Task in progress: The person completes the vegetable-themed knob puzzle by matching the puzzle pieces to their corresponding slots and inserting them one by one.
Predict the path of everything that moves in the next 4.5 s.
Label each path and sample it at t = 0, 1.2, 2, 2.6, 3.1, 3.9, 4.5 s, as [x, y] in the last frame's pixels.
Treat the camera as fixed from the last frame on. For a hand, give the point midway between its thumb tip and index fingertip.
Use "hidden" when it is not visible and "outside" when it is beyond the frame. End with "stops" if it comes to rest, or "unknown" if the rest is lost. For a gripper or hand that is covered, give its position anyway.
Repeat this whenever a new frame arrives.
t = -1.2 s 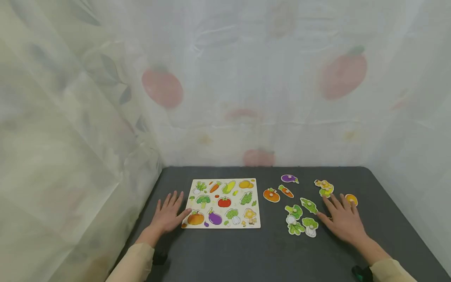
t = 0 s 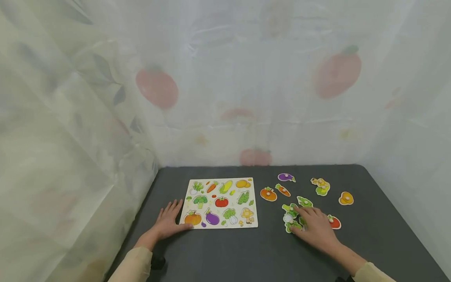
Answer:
white radish puzzle piece with green leaves: [290, 222] [290, 222] [289, 222] [288, 223] [280, 224] [276, 227] [275, 227]
right hand: [287, 219] [287, 223] [288, 225] [286, 225] [277, 224] [271, 229] [272, 230]

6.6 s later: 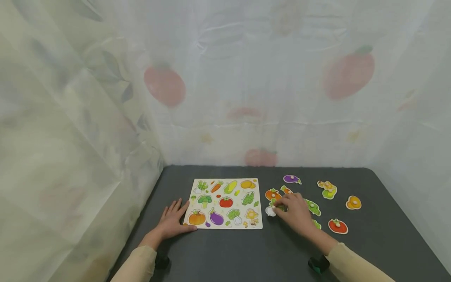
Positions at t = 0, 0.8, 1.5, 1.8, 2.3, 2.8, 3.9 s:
white radish puzzle piece with green leaves: [273, 208] [238, 188] [211, 187] [205, 187] [202, 187] stops
right hand: [269, 210] [232, 188] [206, 187] [201, 188] [198, 188] [194, 187] [199, 181]

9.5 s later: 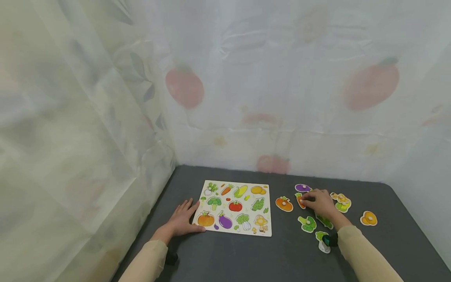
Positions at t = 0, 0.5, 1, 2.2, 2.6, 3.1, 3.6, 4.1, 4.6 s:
orange carrot puzzle piece: [300, 201] [288, 191] [268, 187] [233, 189] [227, 190] stops
right hand: [297, 203] [285, 192] [264, 189] [228, 189] [223, 189] [221, 191] [220, 191] [220, 192] [222, 188]

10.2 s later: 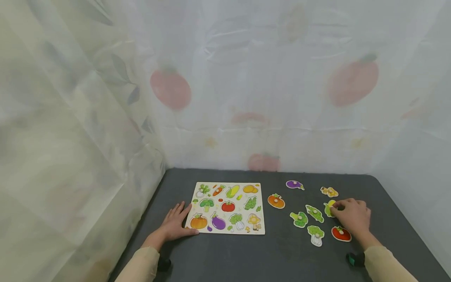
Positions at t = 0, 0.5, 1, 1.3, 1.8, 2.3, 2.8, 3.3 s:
yellow and green corn puzzle piece: [330, 208] [330, 208] [330, 208] [330, 209] [330, 208] [304, 193] [262, 186] [244, 187]
right hand: [331, 210] [331, 210] [331, 210] [331, 210] [331, 210] [303, 195] [259, 187] [240, 187]

